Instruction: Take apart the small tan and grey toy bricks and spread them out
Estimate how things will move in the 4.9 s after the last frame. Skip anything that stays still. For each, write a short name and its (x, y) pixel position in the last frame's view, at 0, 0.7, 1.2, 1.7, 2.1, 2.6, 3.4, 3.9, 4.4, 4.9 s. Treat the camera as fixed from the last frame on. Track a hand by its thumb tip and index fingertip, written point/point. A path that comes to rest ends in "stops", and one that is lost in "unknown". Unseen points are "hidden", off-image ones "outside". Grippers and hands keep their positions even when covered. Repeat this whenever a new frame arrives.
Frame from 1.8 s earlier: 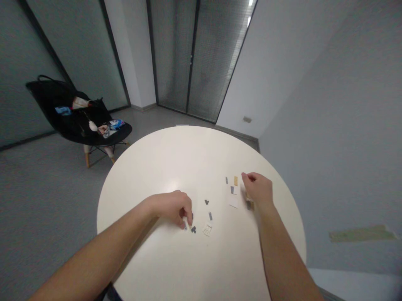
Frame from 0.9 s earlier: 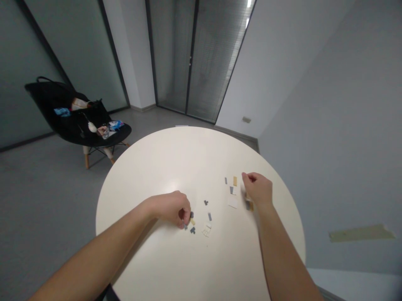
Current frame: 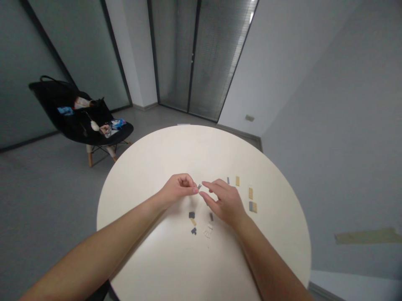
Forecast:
small grey toy brick: (199, 186) (199, 188) (207, 187) (226, 187) stops
small tan toy brick: (193, 222) (193, 222) (193, 222) (193, 222) (193, 222) (193, 222) (194, 223) (194, 222) (200, 202) (201, 198)
left hand: (199, 191)/(192, 189) (200, 193)/(194, 190) (200, 189)/(195, 188) (199, 191)/(196, 189) (199, 191)/(196, 190) (202, 198)/(199, 195) (193, 224)/(197, 225) (192, 223)/(194, 226) (200, 203)/(198, 202) (201, 199)/(200, 201)
right hand: (204, 193)/(202, 184) (200, 195)/(199, 189) (208, 190)/(207, 185) (227, 190)/(225, 186) (225, 189)/(224, 185) (226, 189)/(225, 185) (231, 180)/(229, 178) (240, 176)/(237, 174) (214, 190)/(212, 183) (203, 200)/(199, 200)

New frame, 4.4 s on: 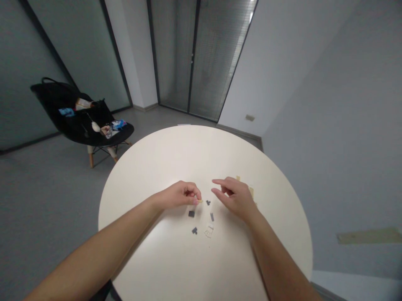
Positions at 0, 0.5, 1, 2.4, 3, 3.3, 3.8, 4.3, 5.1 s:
small tan toy brick: (200, 201) (201, 198) (228, 176) (224, 178) stops
dark grey square toy brick: (192, 214) (192, 214) (192, 214) (192, 214) (191, 213) (192, 206) (199, 193) (210, 188) (245, 183)
left hand: (200, 203)/(198, 202) (201, 199)/(200, 201) (200, 189)/(200, 194) (199, 191)/(200, 196) (192, 221)/(194, 216) (193, 212)/(197, 209) (201, 193)/(199, 181) (201, 191)/(199, 185) (201, 190)/(199, 191)
right hand: (214, 189)/(212, 183) (203, 200)/(199, 199) (231, 176)/(229, 175) (230, 178)/(228, 179) (240, 177)/(238, 178) (234, 178)/(231, 179) (205, 199)/(201, 191) (211, 190)/(208, 187) (245, 183)/(243, 181)

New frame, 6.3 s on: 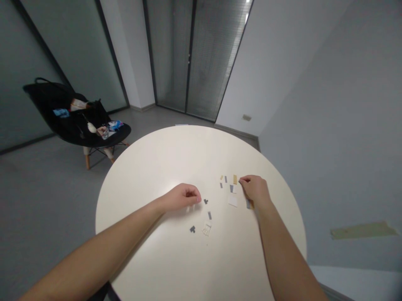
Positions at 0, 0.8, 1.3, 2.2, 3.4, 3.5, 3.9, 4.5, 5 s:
dark grey corner toy brick: (206, 201) (204, 202) (202, 192) (202, 193) (216, 192) stops
dark grey T-shaped toy brick: (193, 229) (193, 229) (193, 229) (193, 229) (193, 229) (193, 229) (194, 227) (198, 207) (201, 193)
left hand: (200, 200)/(199, 203) (205, 203)/(207, 206) (204, 192)/(201, 191) (203, 194)/(198, 192) (188, 238)/(198, 226) (190, 237)/(198, 227) (191, 232)/(195, 226) (192, 223)/(196, 225) (201, 194)/(197, 194)
right hand: (242, 179)/(240, 181) (250, 172)/(248, 172) (207, 192)/(205, 186) (202, 196)/(200, 193) (218, 194)/(216, 193) (218, 194)/(216, 193) (222, 182)/(219, 181) (224, 180)/(221, 178) (208, 192)/(207, 187)

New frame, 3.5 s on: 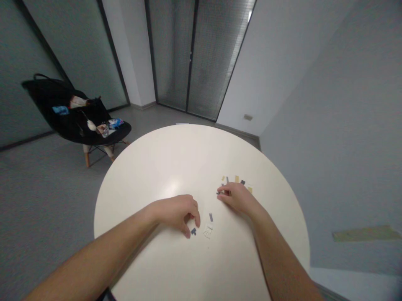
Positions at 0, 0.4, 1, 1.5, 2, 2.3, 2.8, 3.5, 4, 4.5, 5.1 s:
dark grey T-shaped toy brick: (193, 232) (195, 229) (199, 210) (202, 194) (203, 193) (204, 192) (205, 194) (222, 195) (219, 194) stops
grey rectangular toy brick: (211, 217) (211, 217) (211, 217) (211, 217) (211, 217) (211, 217) (211, 217) (211, 217) (211, 217) (211, 219) (206, 197)
left hand: (190, 239)/(199, 229) (192, 234)/(196, 229) (193, 225)/(197, 227) (202, 195)/(198, 195) (204, 194)/(199, 193) (203, 193)/(199, 193) (205, 196)/(200, 195) (203, 200)/(199, 199) (205, 211)/(206, 211) (210, 217)/(214, 217) (204, 197)/(207, 197)
right hand: (219, 195)/(217, 194) (224, 183)/(221, 182) (226, 181)/(222, 178) (209, 193)/(209, 189) (202, 198)/(202, 195) (206, 195)/(204, 190) (207, 196)/(204, 193) (226, 195)/(223, 196) (222, 196)/(220, 195) (221, 190)/(219, 190) (209, 197)/(209, 198)

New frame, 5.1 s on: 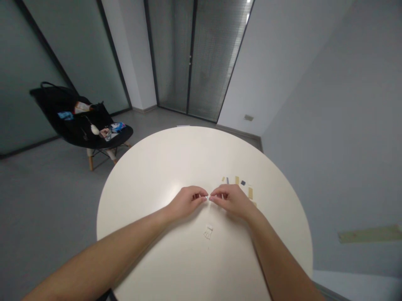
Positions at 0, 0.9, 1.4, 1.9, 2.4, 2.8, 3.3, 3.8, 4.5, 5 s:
grey rectangular toy brick: (207, 198) (249, 180) (243, 188) stops
white toy brick: (207, 234) (207, 234) (207, 234) (209, 228) (209, 223) (211, 215) (206, 199) (220, 187) (247, 184) (241, 196)
small white toy brick: (210, 227) (210, 227) (210, 227) (211, 227) (212, 224) (214, 208) stops
left hand: (205, 198)/(208, 198) (207, 208)/(209, 206) (211, 242)/(216, 227) (213, 237)/(212, 231) (212, 231)/(212, 226) (210, 214)/(212, 215) (207, 199)/(202, 193) (206, 197)/(203, 194) (205, 198)/(202, 197) (206, 199)/(203, 198)
right hand: (210, 198)/(210, 200) (251, 182)/(250, 182) (246, 191)/(245, 191) (245, 191)/(245, 192) (245, 186)/(246, 188) (245, 182)/(245, 184) (205, 203)/(203, 199) (220, 191)/(219, 187) (248, 185)/(248, 183) (243, 198)/(241, 196)

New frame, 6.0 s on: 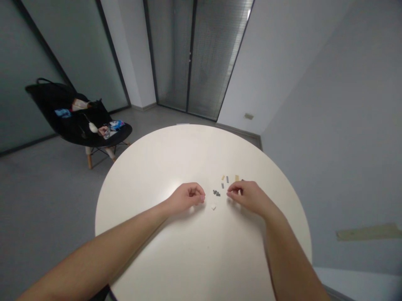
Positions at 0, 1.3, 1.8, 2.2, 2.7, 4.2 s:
small white toy brick: (214, 207) (212, 209) (213, 209) (213, 209) (213, 209) (228, 189)
right hand: (230, 193)/(229, 195) (214, 211)/(211, 211) (214, 212)/(214, 211) (213, 213)/(216, 212) (214, 213)/(216, 212) (230, 193)/(228, 188)

